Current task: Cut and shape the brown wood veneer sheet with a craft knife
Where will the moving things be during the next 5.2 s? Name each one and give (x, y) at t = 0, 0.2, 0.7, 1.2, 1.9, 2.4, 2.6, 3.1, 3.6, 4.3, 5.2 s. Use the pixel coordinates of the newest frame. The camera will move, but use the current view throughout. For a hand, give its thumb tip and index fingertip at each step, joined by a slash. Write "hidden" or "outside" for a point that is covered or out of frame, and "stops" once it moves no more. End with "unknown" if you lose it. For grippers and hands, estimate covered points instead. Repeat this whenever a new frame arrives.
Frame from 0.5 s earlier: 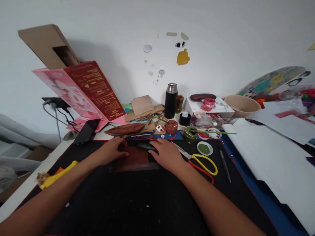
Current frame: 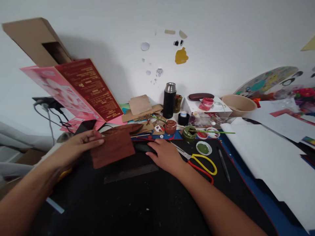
brown wood veneer sheet: (113, 146) (130, 141) (144, 142) (144, 139) (144, 142) (144, 143) (143, 144) (142, 144) (141, 136) (151, 141) (151, 142)
dark green craft knife: (144, 148) (156, 147) hidden hidden hidden hidden hidden hidden hidden hidden hidden
left hand: (105, 138)/(100, 140) (124, 135)/(117, 137) (130, 141)/(132, 140) (131, 144)/(133, 143) (133, 144)/(138, 140) (134, 145)/(137, 142) (134, 145)/(135, 144) (133, 145)/(132, 146) (131, 143)/(131, 144) (140, 149)/(139, 150) (139, 148)/(139, 149)
right hand: (147, 153)/(148, 145) (148, 146)/(149, 144) (152, 135)/(154, 142) (152, 134)/(154, 142) (145, 142)/(151, 147) (144, 143)/(151, 149) (143, 144)/(150, 151) (144, 144)/(150, 151) (142, 145)/(145, 152) (143, 146)/(145, 147) (143, 148)/(143, 147)

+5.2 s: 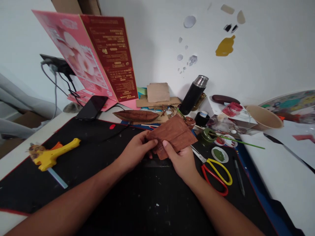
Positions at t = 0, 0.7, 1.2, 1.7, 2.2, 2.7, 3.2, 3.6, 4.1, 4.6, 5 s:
right hand: (164, 141)/(162, 140) (164, 142)/(162, 142) (163, 143)/(161, 145) (161, 144)/(159, 141) (165, 142)/(163, 144) (165, 142)/(163, 147) (163, 144)/(160, 142) (163, 143)/(161, 140) stops

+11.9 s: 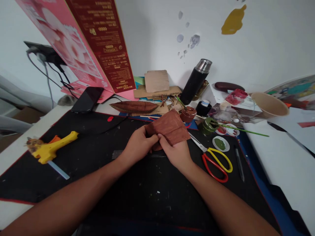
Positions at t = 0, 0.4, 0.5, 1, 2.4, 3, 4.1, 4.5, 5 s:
brown wood veneer sheet: (168, 129) (172, 127) (173, 126) (170, 126) (170, 126) (147, 110) (130, 127) (139, 126) (149, 134)
dark green craft knife: hidden hidden hidden hidden hidden (159, 132) (167, 126) (179, 116) (168, 126)
left hand: (160, 137)/(160, 133) (161, 134)/(159, 132) (160, 133)/(159, 133) (160, 132)/(159, 132) (157, 124)/(156, 129) (139, 113)/(134, 113) (127, 134)/(121, 124) (135, 132)/(131, 122) (138, 137)/(138, 125)
right hand: (160, 134)/(158, 129) (164, 131)/(163, 134) (164, 130)/(166, 135) (165, 129)/(167, 134) (165, 130)/(167, 136) (167, 128)/(165, 134) (171, 126)/(167, 126) (185, 115)/(181, 125) (172, 125)/(170, 129)

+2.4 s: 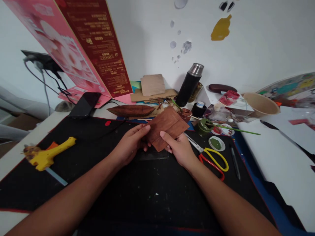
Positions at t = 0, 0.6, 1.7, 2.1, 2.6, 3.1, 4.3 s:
brown wood veneer sheet: (166, 128) (143, 114) (128, 130) (137, 129) (146, 137) (148, 134) (146, 132)
dark green craft knife: hidden (155, 135) (163, 128) (174, 118) (164, 128) (157, 136) (155, 140)
left hand: (153, 127)/(152, 132) (136, 117)/(131, 117) (124, 138)/(118, 128) (132, 135)/(128, 126) (136, 140)/(135, 129) (137, 144)/(139, 142) (138, 155)/(144, 147)
right hand: (161, 132)/(164, 138) (163, 131)/(162, 136) (167, 128)/(164, 128) (180, 117)/(176, 127) (168, 127)/(165, 131) (159, 133)/(159, 136) (160, 143)/(155, 138)

